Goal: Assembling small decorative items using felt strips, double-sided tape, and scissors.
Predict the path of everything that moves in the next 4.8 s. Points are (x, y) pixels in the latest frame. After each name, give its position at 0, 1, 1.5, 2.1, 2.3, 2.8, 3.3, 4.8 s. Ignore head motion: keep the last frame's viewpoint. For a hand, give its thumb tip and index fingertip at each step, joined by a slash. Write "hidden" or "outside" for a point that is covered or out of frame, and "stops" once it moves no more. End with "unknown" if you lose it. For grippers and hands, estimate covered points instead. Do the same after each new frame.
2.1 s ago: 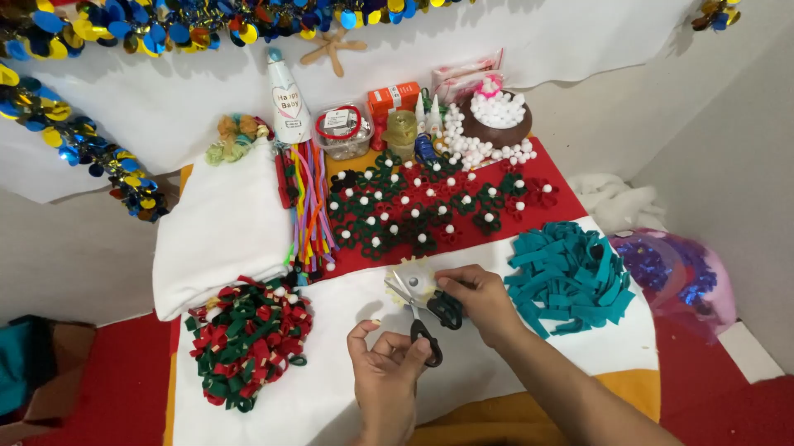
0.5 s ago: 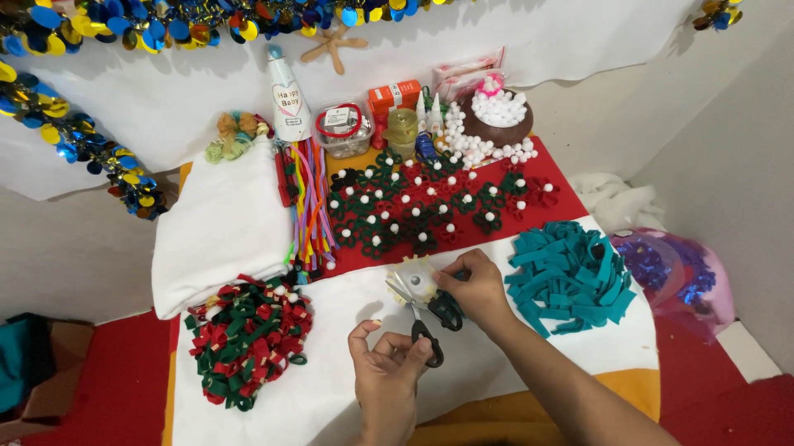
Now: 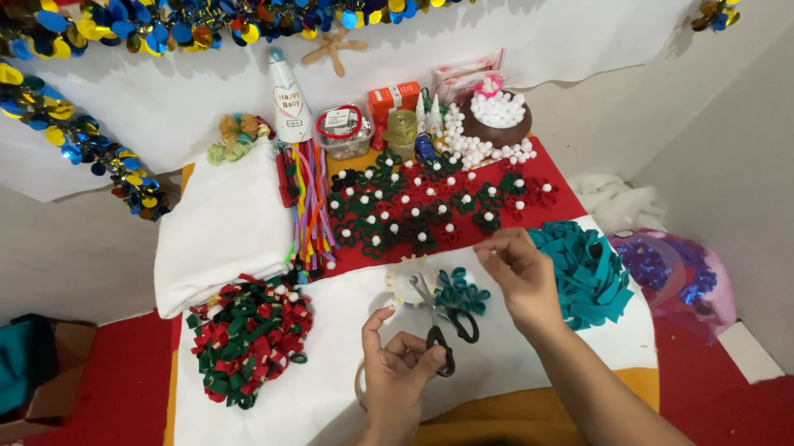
black-handled scissors: (438, 316) (434, 314) (299, 282) (346, 236) (354, 229) (355, 231) (348, 227) (514, 275)
left hand: (439, 350)/(395, 313) (437, 345)/(389, 309) (322, 319)/(324, 309) (423, 283)/(396, 241) (437, 281)/(405, 237) (441, 282)/(401, 233) (416, 261)/(386, 232) (430, 415)/(405, 354)
right hand: (483, 252)/(480, 253) (477, 259)/(478, 261) (454, 282)/(442, 281) (456, 286)/(443, 282) (457, 286)/(443, 282) (457, 289)/(446, 282) (513, 280)/(502, 274) (512, 305)/(520, 262)

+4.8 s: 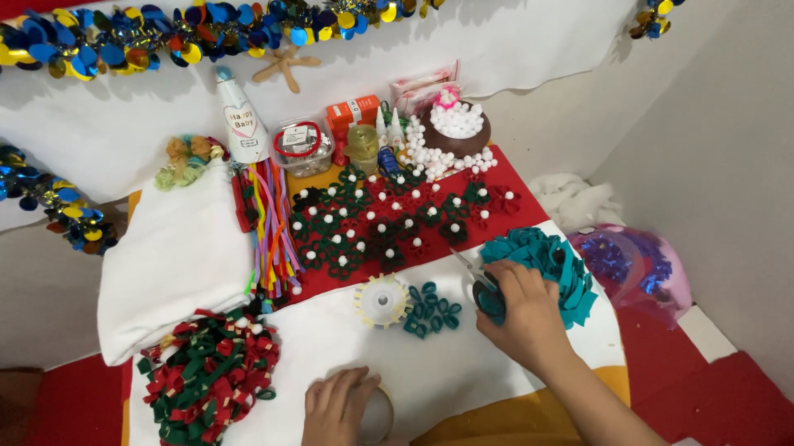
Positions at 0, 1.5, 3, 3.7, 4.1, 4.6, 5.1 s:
black-handled scissors: (481, 285) (383, 377) stops
roll of double-sided tape: (365, 414) (320, 343) stops
left hand: (408, 436)/(378, 375) (384, 365)/(373, 379) (390, 364)/(390, 362) (400, 362)/(401, 356) (410, 366)/(410, 359) (412, 376)/(419, 362) (411, 372)/(419, 368)
right hand: (482, 314)/(487, 271) (520, 266)/(520, 262) (450, 350)/(436, 332) (446, 354)/(441, 332) (420, 389)/(417, 381) (425, 368)/(425, 368) (423, 368)/(424, 371)

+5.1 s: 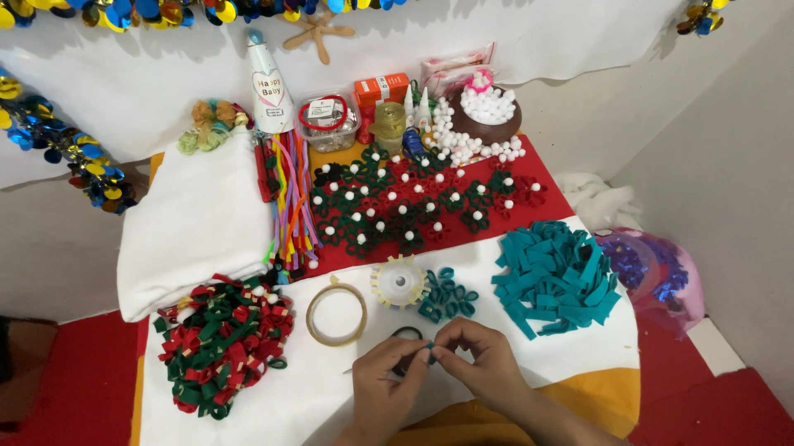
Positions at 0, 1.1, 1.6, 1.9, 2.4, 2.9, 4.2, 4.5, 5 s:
teal felt strip: (431, 352) (402, 355) (403, 350) (406, 351) (411, 354) (415, 353) (420, 355) stops
left hand: (426, 350)/(434, 347) (396, 358)/(398, 351) (395, 353)/(396, 347) (395, 351)/(402, 346) (406, 357)/(409, 349) (411, 356)/(414, 352) stops
right hand: (436, 349)/(437, 351) (387, 305)/(392, 307) (392, 298)/(391, 302) (405, 335)/(403, 334) (415, 343)/(413, 344) (418, 349)/(416, 352) (425, 352)/(430, 354) stops

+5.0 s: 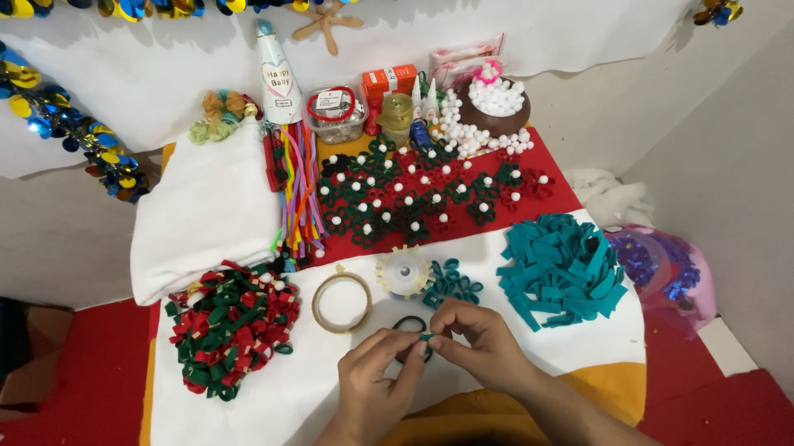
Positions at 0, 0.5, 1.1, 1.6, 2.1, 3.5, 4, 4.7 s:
teal felt strip: (426, 338) (425, 337) (428, 345) (432, 348) (431, 345) (430, 340) (440, 345) (475, 252)
left hand: (420, 342)/(424, 340) (419, 338)/(423, 340) (419, 340)/(421, 342) (429, 347)/(429, 346) (438, 349)/(429, 336) (424, 340)/(431, 328) (430, 347)/(443, 329) (388, 334)/(403, 324)
right hand: (429, 338)/(433, 339) (430, 338)/(433, 327) (449, 326)/(441, 329) (439, 344)/(429, 337) (440, 331)/(435, 336) (464, 319)/(449, 319) (436, 353)/(443, 330) (470, 255)/(466, 250)

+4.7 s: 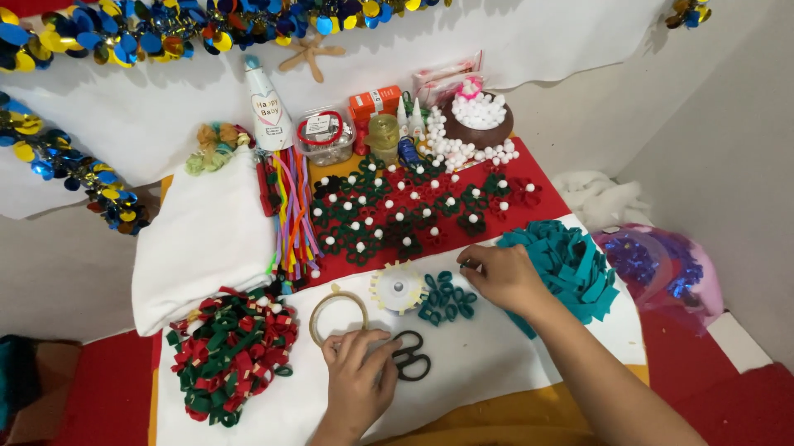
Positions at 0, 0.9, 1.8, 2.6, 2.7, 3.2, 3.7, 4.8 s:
teal felt strip: hidden hidden hidden hidden hidden hidden (532, 258) (432, 358)
left hand: (386, 353)/(400, 341) (383, 357)/(398, 344) (384, 356)/(399, 344) (394, 355)/(397, 351) (400, 355)/(394, 358) (397, 354)/(393, 363) (389, 359)/(397, 351) (422, 358)/(434, 349)
right hand: (464, 268)/(460, 263) (475, 272)/(463, 270) (478, 271)/(472, 278) (495, 277)/(504, 275) (510, 283)/(511, 287) (523, 272)/(518, 279) (526, 261)/(527, 268) (442, 337)/(426, 331)

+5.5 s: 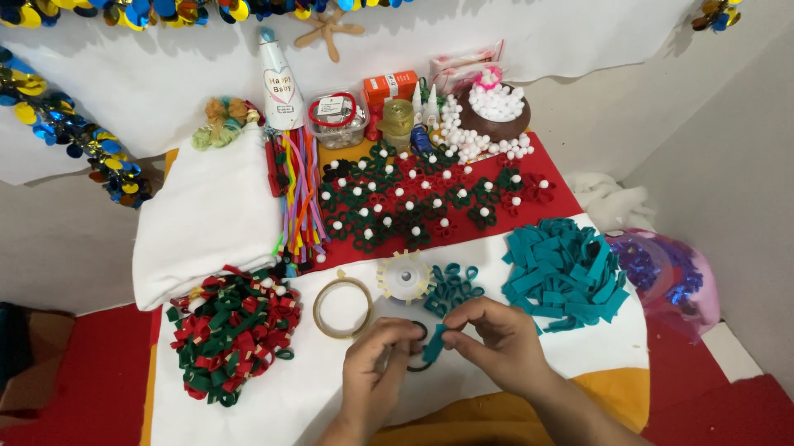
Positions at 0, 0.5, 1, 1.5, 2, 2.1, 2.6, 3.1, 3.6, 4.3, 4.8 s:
teal felt strip: (434, 344) (437, 352) (432, 351) (430, 350) (432, 344) (433, 343) (430, 344) (430, 338) (424, 329) (406, 325) (400, 325)
left hand: (406, 338)/(421, 335) (437, 360)/(432, 349) (433, 354)/(425, 350) (433, 351)/(427, 338) (427, 344)/(427, 342) (427, 346)/(425, 344) (424, 342)/(423, 342) (426, 340)/(421, 341) (425, 336)/(424, 330) (401, 329)/(404, 328) (396, 330)/(398, 329)
right hand: (446, 339)/(449, 326) (443, 345)/(441, 336) (442, 355)/(436, 344) (441, 351)/(434, 344) (436, 353)/(430, 337) (435, 351)/(429, 339) (434, 349)/(429, 342) (432, 345)/(430, 346) (434, 336)/(433, 335) (437, 250)/(437, 248) (394, 245)/(395, 243)

